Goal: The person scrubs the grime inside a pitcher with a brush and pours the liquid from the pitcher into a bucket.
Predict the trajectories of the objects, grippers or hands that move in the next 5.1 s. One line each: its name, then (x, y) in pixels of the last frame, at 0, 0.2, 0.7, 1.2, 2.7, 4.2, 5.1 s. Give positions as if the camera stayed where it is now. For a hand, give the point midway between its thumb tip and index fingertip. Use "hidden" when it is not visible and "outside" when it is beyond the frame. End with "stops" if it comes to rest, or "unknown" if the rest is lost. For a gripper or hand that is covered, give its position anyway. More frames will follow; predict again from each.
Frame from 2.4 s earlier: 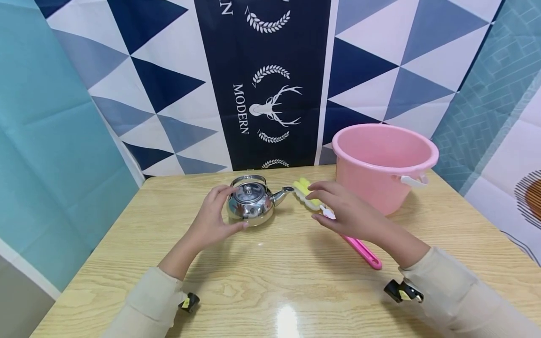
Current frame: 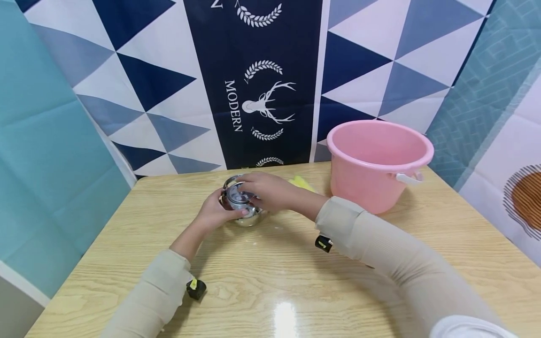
round steel teapot lid: (240, 195) (240, 195) (237, 193) (237, 193) (251, 189) (288, 219) (299, 230)
right hand: (252, 196) (249, 194) (247, 195) (248, 194) (265, 194) (298, 224) (313, 234)

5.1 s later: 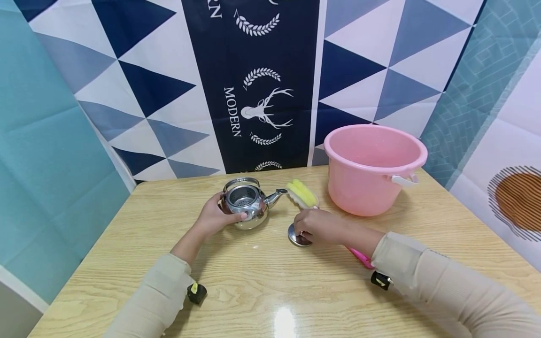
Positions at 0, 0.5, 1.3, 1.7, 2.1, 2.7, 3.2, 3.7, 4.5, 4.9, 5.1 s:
right hand: (312, 237) (311, 237) (305, 232) (295, 227) (280, 221) (269, 212) (259, 207) (252, 206) (250, 210) (252, 206) (251, 204)

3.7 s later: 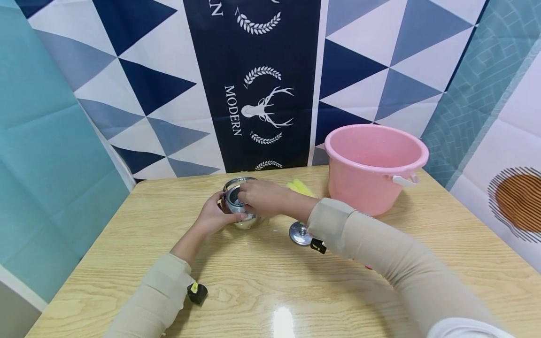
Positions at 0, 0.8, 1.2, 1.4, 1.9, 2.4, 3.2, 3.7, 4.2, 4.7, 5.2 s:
steel tea strainer basket: (238, 196) (238, 197) (237, 196) (237, 195) (238, 193) (240, 188) (247, 193) (254, 201) (260, 209) (267, 219) (267, 229)
right hand: (252, 206) (251, 209) (252, 206) (251, 204) (254, 202) (255, 195) (265, 204) (270, 212) (278, 221) (285, 231) (286, 241)

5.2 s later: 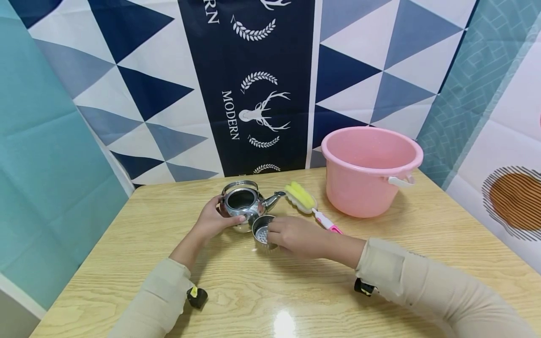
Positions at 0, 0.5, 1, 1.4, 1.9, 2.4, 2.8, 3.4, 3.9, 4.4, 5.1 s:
sponge brush with pink handle: (328, 224) (328, 224) (328, 224) (328, 224) (328, 224) (328, 224) (328, 224) (325, 227) (327, 229) (325, 226) (318, 202)
right hand: (284, 242) (284, 250) (280, 250) (279, 246) (286, 234) (303, 223) (321, 225) (341, 232) (332, 231) (326, 225) (323, 206)

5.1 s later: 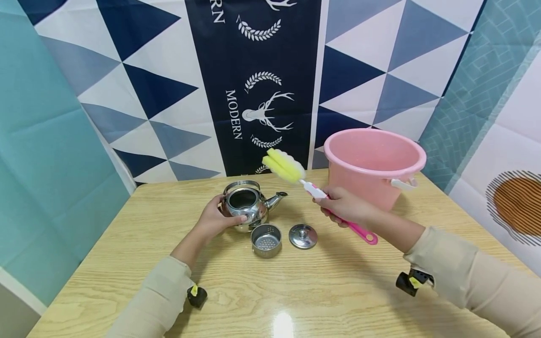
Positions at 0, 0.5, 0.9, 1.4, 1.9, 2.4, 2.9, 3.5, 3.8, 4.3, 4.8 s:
sponge brush with pink handle: (322, 197) (308, 200) (307, 187) (293, 172) (268, 162) (255, 174) (254, 183) (249, 179) (251, 174) (253, 173) (251, 179)
right hand: (325, 206) (314, 207) (316, 194) (307, 172) (282, 159) (266, 171) (267, 200) (256, 180) (261, 175) (264, 184) (260, 185)

